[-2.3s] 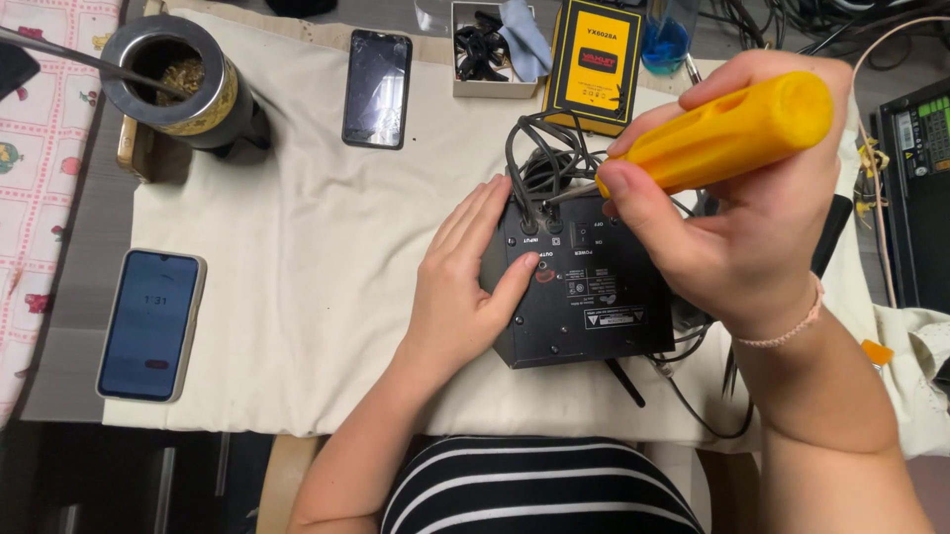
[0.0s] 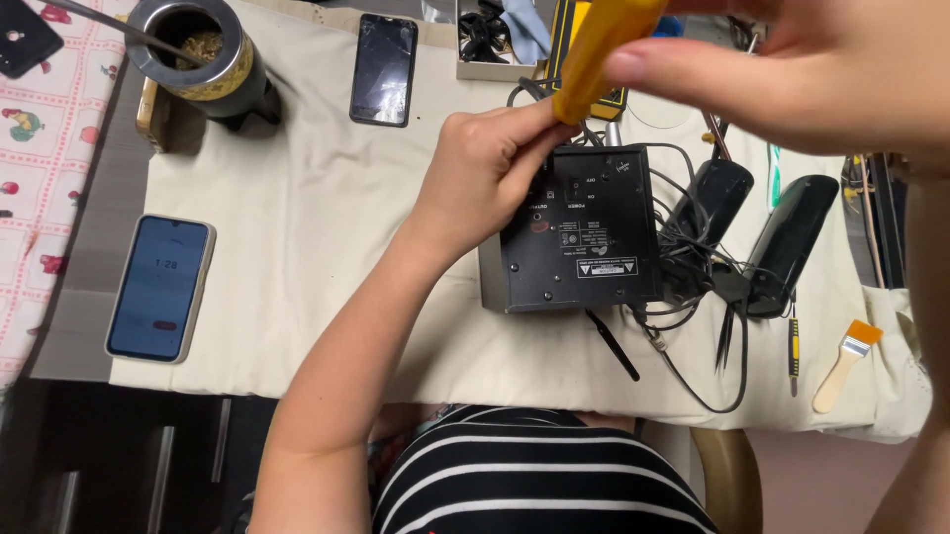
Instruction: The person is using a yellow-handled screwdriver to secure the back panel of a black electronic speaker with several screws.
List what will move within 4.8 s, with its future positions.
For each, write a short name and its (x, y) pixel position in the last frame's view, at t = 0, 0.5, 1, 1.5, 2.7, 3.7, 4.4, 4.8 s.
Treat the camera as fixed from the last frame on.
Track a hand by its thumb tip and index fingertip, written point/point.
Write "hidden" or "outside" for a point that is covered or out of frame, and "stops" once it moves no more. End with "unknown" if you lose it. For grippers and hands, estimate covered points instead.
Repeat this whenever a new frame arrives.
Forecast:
yellow-handled screwdriver: hidden hidden (584, 69) (596, 78) (591, 86) (599, 100) (608, 106) (584, 115)
left hand: (565, 133)/(585, 108) (567, 133)/(587, 109) (552, 129)/(573, 105) (560, 142)/(580, 113) (555, 147)/(577, 128) (531, 204)/(542, 129) (532, 202)/(545, 137) (530, 204)/(542, 141)

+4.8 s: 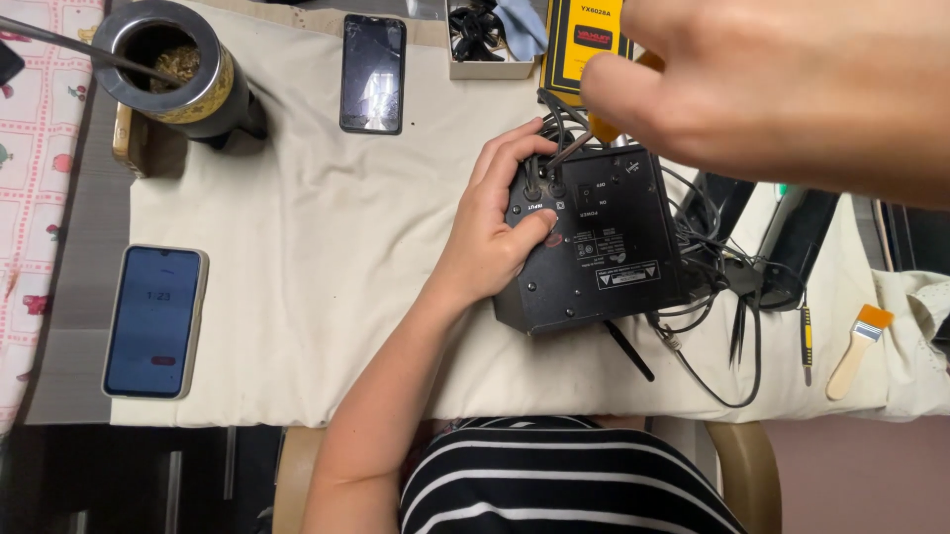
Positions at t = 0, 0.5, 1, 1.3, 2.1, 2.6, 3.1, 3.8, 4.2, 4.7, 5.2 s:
yellow-handled screwdriver: (604, 126) (614, 118) (569, 136) (588, 111) (594, 103) (649, 91) (621, 86) (630, 85) (661, 97) (642, 114) (665, 101)
left hand: (545, 217)/(555, 150) (552, 210)/(550, 138) (554, 168)/(558, 171) (551, 167)/(560, 162) (551, 167)/(557, 165) (561, 173)/(565, 162) (558, 170)/(563, 161) (552, 173)/(565, 160) (532, 201)/(511, 130) (534, 210)/(515, 142) (574, 181)/(574, 157)
right hand: (732, 38)/(703, 83) (610, 81)/(697, 96) (505, 112)/(504, 84) (598, 89)/(577, 54) (616, 86)/(598, 18) (605, 82)/(763, 32) (590, 81)/(637, 53) (562, 83)/(637, 78) (596, 58)/(635, 91) (616, 130)/(601, 102) (603, 52)/(676, 63)

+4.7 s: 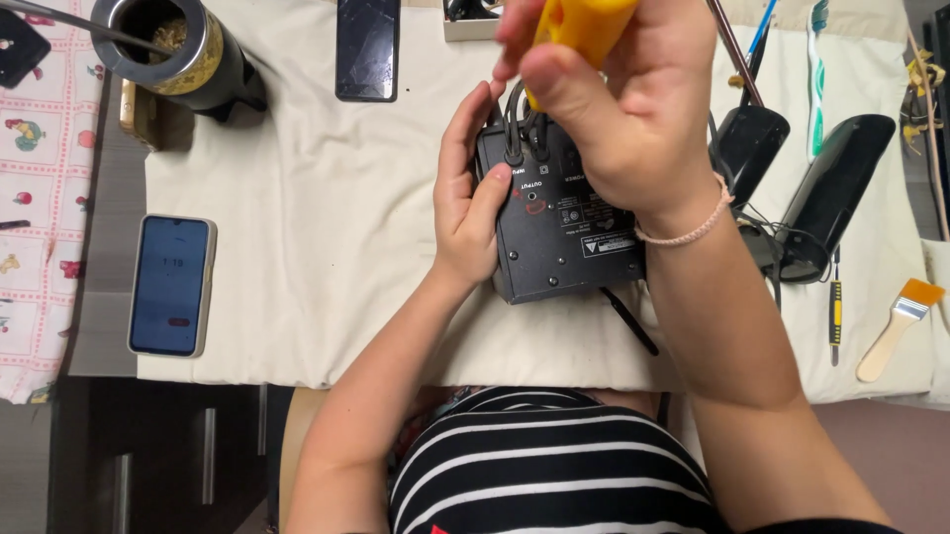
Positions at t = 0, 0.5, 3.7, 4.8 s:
yellow-handled screwdriver: (568, 37) (620, 29) (569, 39) (538, 66)
left hand: (501, 164)/(482, 93) (543, 132)/(540, 104) (531, 126)/(535, 119) (529, 126)/(538, 116)
right hand: (532, 54)/(533, 29) outside (468, 59)/(578, 70) (539, 76)/(530, 29)

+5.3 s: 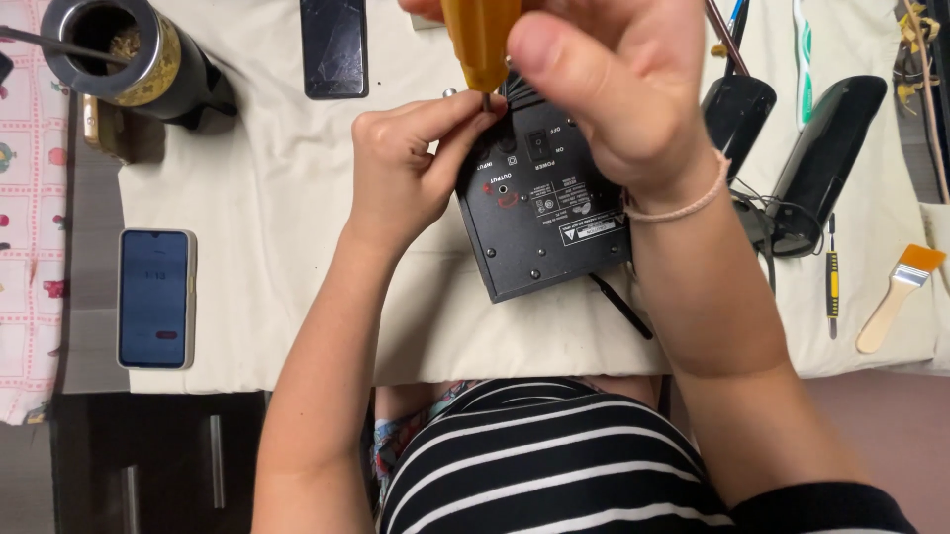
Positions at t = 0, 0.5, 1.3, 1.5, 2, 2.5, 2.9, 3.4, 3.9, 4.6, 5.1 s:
yellow-handled screwdriver: (481, 42) (514, 31) (517, 39) (523, 69) (577, 89) (653, 73) (695, 50) (583, 66) (591, 79) (567, 82) (613, 66)
left hand: (489, 116)/(496, 113) (484, 117)/(493, 116) (481, 179)/(442, 97) (478, 154)/(479, 61) (479, 120)/(538, 50) (496, 132)/(546, 64) (502, 144)/(558, 76) (504, 141)/(563, 74) (504, 142)/(558, 77) stops
right hand: (490, 41)/outside (402, 38)/(510, 44) (532, 69)/(552, 10) (551, 76)/(583, 26) (637, 125)/(576, 78) (653, 92)/(712, 48) (698, 98)/outside (629, 89)/(588, 40) (672, 42)/(717, 49) (630, 108)/(636, 82) (693, 53)/(685, 82)

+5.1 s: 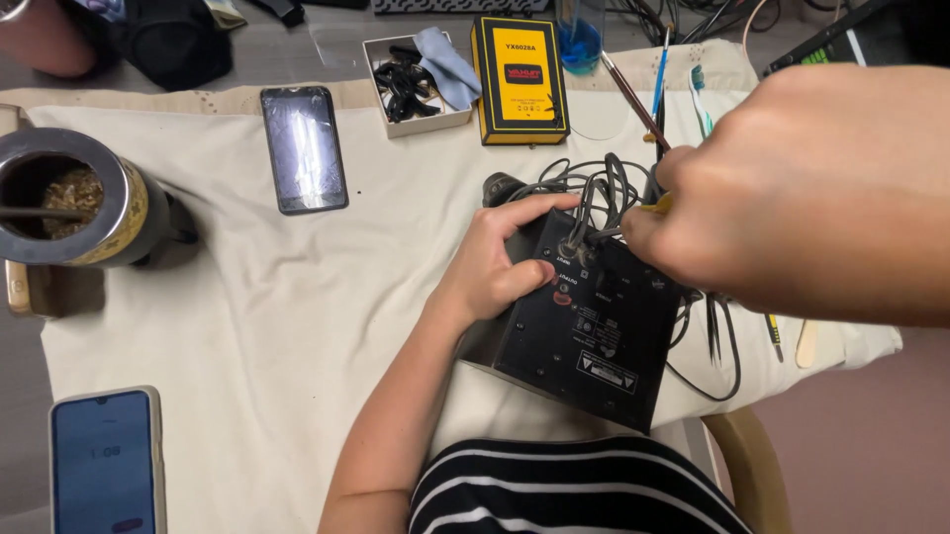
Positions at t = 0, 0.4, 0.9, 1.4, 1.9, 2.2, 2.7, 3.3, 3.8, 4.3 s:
yellow-handled screwdriver: (653, 212) (664, 224) (692, 202) (719, 102) (563, 84) (559, 89) (567, 87) (642, 55) (779, 407) (753, 451)
black box speaker with cables: (582, 320) (587, 320) (613, 316) (611, 361) (564, 319) (564, 315) (563, 307) stops
left hand: (541, 274)/(577, 205) (545, 282)/(572, 212) (565, 289)/(577, 207) (560, 335)/(508, 242) (499, 305)/(434, 201) (513, 314)/(464, 203) (483, 336)/(421, 276) (457, 390)/(404, 332) (728, 450)/(728, 431) (624, 453)/(634, 435)
right hand: (728, 207)/(724, 229) (663, 197)/(677, 219) (667, 181)/(709, 210) (721, 121)/(715, 139) (558, 112)/(568, 81) (553, 115)/(563, 85) (558, 111)/(573, 94) (607, 85)/(626, 76) (715, 436)/(733, 401) (761, 471)/(738, 417)

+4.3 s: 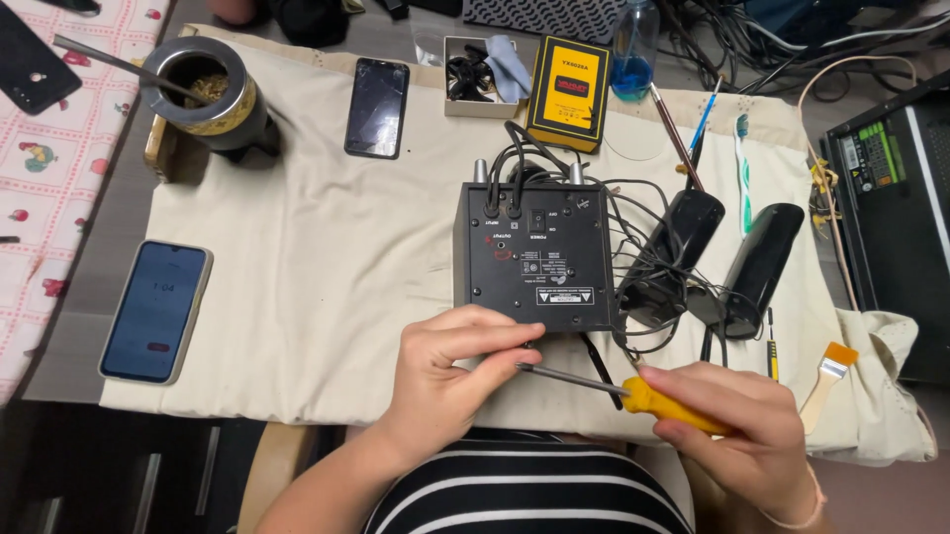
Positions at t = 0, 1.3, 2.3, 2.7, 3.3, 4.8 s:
yellow-handled screwdriver: (656, 400) (713, 400) (747, 137) (729, 133) (686, 126) (667, 111)
small black screw: (530, 346) hidden (599, 182) (593, 183) (576, 187) hidden
left hand: (530, 351)/(538, 331) (557, 388)/(561, 383) (560, 271)/(494, 167) (557, 290)/(471, 180) (558, 287)/(480, 176) (603, 192)/(608, 193)
right hand: (659, 421)/(651, 368) (723, 431)/(785, 361) (799, 83)/(826, 79) (780, 75)/(821, 67) (669, 116)/(755, 46) (653, 112)/(703, 57)

